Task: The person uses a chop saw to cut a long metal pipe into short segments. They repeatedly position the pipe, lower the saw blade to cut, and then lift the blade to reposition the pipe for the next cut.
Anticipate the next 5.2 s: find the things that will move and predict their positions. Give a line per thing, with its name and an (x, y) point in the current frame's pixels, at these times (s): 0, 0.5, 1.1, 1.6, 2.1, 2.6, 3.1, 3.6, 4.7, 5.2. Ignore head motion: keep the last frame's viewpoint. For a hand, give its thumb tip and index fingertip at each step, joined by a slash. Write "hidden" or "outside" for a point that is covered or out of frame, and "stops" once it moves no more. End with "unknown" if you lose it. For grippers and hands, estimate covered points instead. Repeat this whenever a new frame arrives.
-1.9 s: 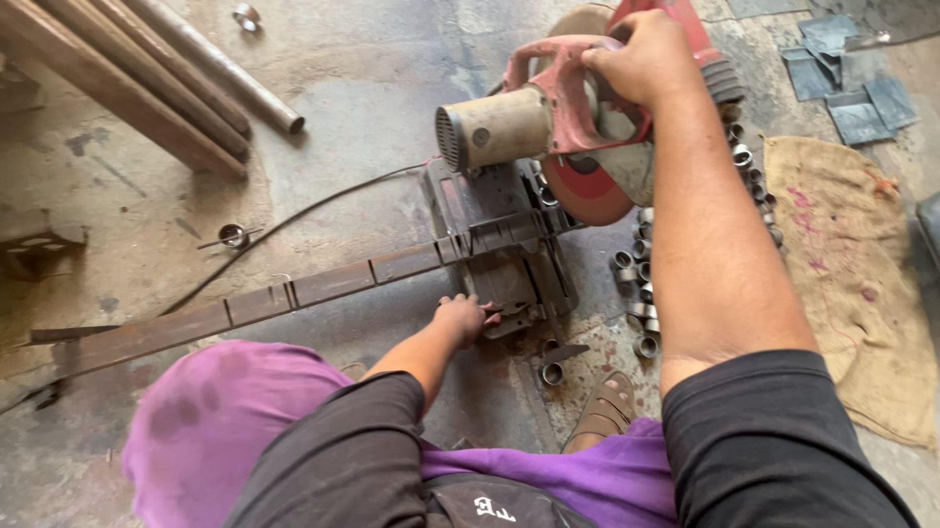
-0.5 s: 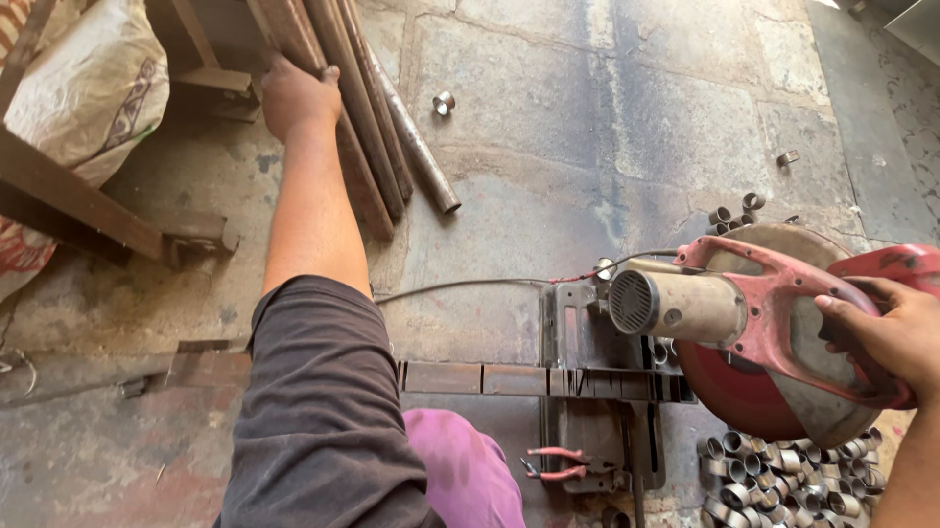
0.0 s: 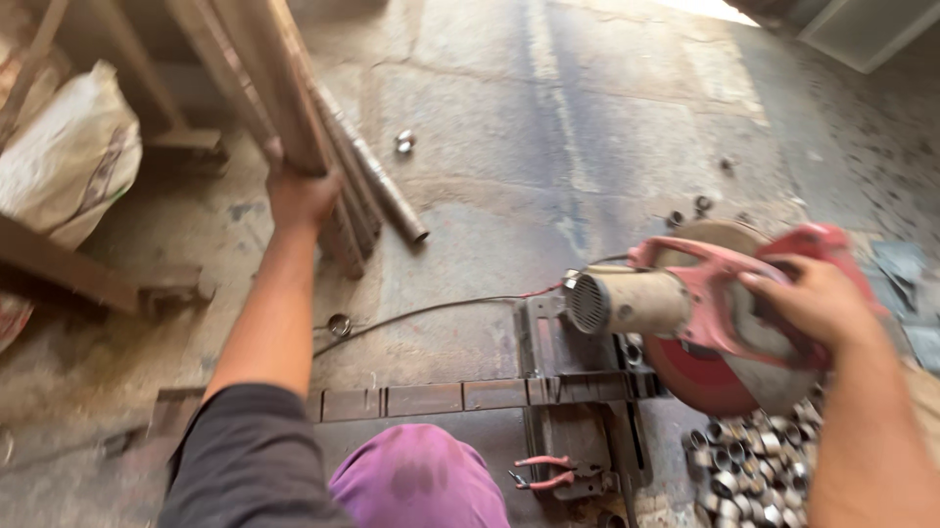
long rusty metal pipe: (286, 95) (505, 241) (367, 366) (385, 374) (368, 396) (402, 409) (400, 400) (403, 407) (392, 401) (389, 401)
red chop saw: (712, 311) (694, 327) (713, 315) (713, 315) (702, 315) (701, 319) (702, 314) (700, 312) (693, 318) (692, 327)
left hand: (337, 166)/(289, 134) (351, 316)/(347, 258) (330, 374)/(352, 345) (379, 391)/(396, 365) (373, 410)/(388, 388) (403, 418)/(414, 396) (400, 414)/(418, 387) (483, 412)/(473, 387) (487, 405)/(473, 378) (479, 402)/(470, 375)
right hand: (747, 283)/(762, 271) (724, 278)/(731, 270) (746, 257)/(752, 254) (732, 259)/(744, 252) (725, 257)/(740, 252) (729, 267)/(742, 255) (727, 267)/(743, 254) (728, 268)/(744, 254) (719, 314)/(731, 285) (712, 327)/(725, 303)

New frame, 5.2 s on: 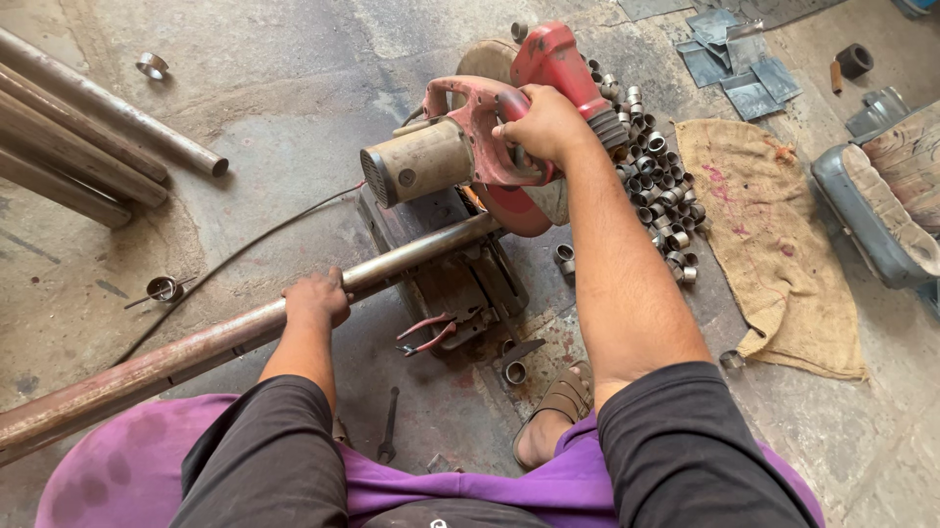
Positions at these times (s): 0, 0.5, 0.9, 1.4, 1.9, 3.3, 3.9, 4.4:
red chop saw: (485, 144) (484, 148) (487, 147) (489, 149) (490, 151) (490, 157) (492, 163) (492, 166)
right hand: (496, 136)/(508, 111) (495, 138)/(506, 121) (495, 139)/(506, 121) (496, 140)/(507, 124) (498, 142)/(510, 126) (502, 157)/(513, 136) (508, 169)/(518, 144) (510, 177)/(524, 148)

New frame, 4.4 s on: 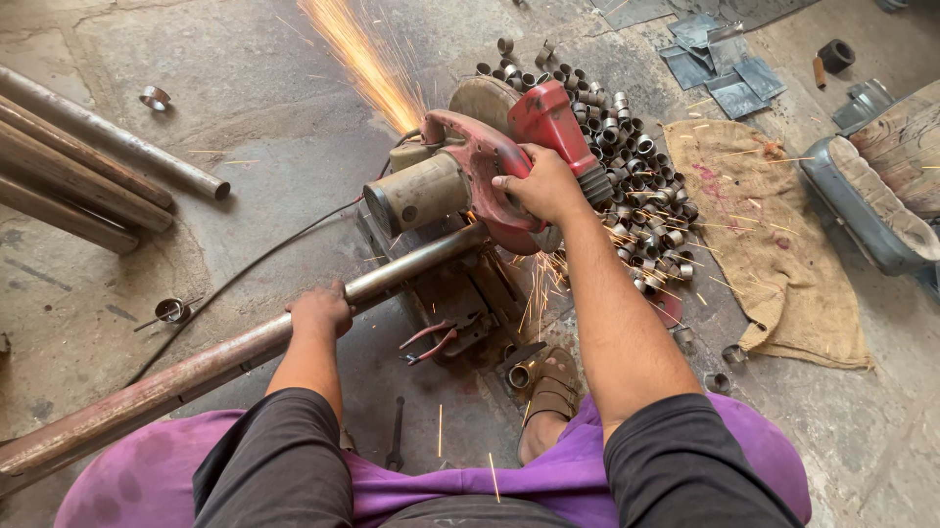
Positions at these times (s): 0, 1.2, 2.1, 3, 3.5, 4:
long rusty metal pipe: (247, 348) (246, 348) (247, 347) (245, 349) (256, 334) (270, 324)
red chop saw: (479, 175) (481, 183) (482, 186) (487, 194) (478, 129) (474, 120)
left hand: (353, 308)/(335, 285) (357, 307)/(339, 285) (358, 308)/(340, 283) (354, 310)/(338, 280) (322, 314)/(323, 292) (334, 314)/(325, 291)
right hand: (496, 184)/(509, 155) (504, 202)/(514, 171) (503, 208)/(519, 175) (506, 220)/(517, 189) (481, 102)/(492, 92) (474, 84)/(490, 79)

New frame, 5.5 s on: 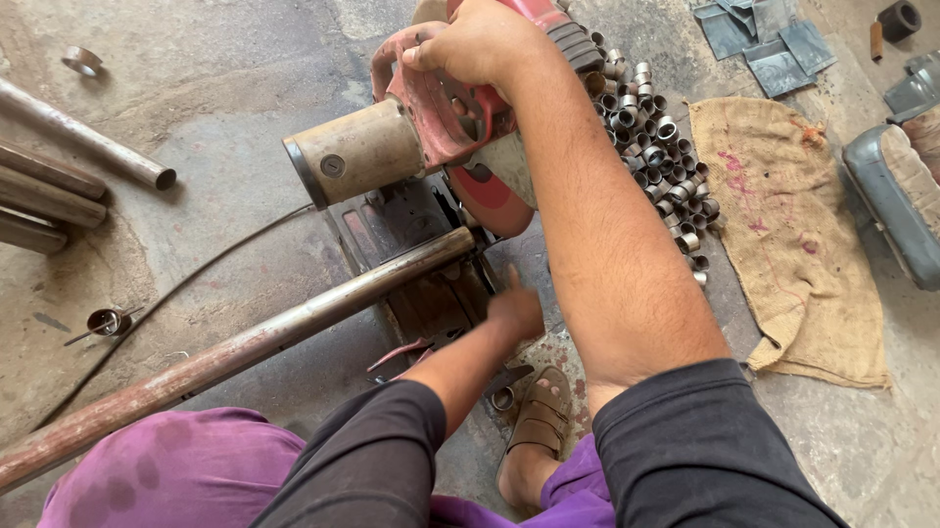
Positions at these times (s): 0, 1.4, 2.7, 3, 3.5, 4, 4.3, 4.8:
long rusty metal pipe: (242, 349) (190, 368) (173, 375) stops
red chop saw: (433, 125) (435, 123) (437, 147) (435, 154) stops
left hand: (530, 323)/(528, 297) (268, 341)/(274, 323) (293, 328)/(284, 312) stops
right hand: (410, 59)/(437, 47) (433, 65)/(448, 67) (450, 129)/(468, 128) (450, 140)/(467, 141) (449, 142)/(469, 143) (452, 142)/(472, 141) stops

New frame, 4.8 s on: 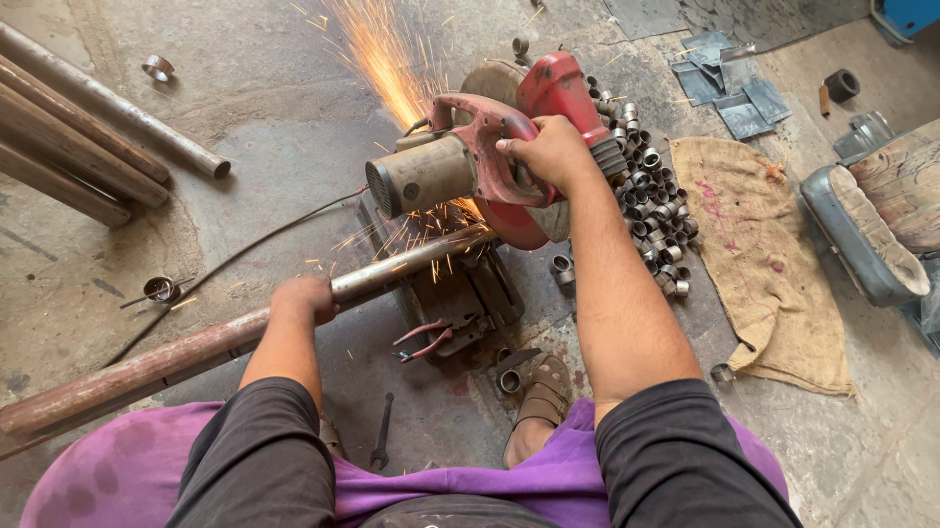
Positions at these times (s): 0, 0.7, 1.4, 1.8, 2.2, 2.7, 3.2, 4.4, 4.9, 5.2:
red chop saw: (485, 158) (484, 162) (486, 167) (485, 171) (485, 175) (486, 177) (489, 182) (490, 186) (497, 191) (497, 186)
right hand: (502, 148)/(515, 148) (504, 156)/(517, 154) (507, 168)/(522, 165) (506, 172)/(521, 170) (508, 180)/(522, 176) (510, 189)/(522, 181) (512, 195)/(524, 181) (516, 204)/(526, 187) (526, 213)/(534, 200) (523, 197)/(536, 184)

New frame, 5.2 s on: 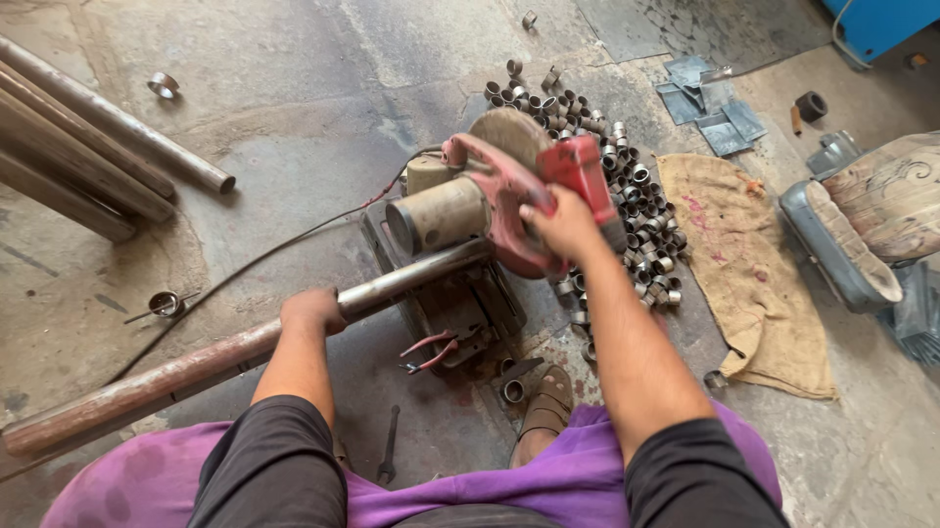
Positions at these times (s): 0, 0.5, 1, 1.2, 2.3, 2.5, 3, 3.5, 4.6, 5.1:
long rusty metal pipe: (250, 345) (253, 335) (267, 318) (265, 328) (267, 328) (266, 327) (260, 329) stops
red chop saw: (496, 201) (485, 141) (479, 139) (479, 139) (478, 154) (481, 158) (479, 167) (479, 166) (479, 171) (479, 174)
left hand: (338, 324)/(334, 300) (316, 318)/(321, 301) (343, 310)/(347, 284) (339, 311)/(342, 283) (345, 311)/(337, 289) stops
right hand: (522, 213)/(534, 200) (491, 80)/(511, 63) (486, 78)/(502, 63) (488, 76)/(504, 59) (486, 119)/(488, 97) (491, 131)/(499, 127) (491, 144)/(502, 155) (491, 143)/(502, 154) (492, 160)/(504, 158) (493, 166)/(503, 163)

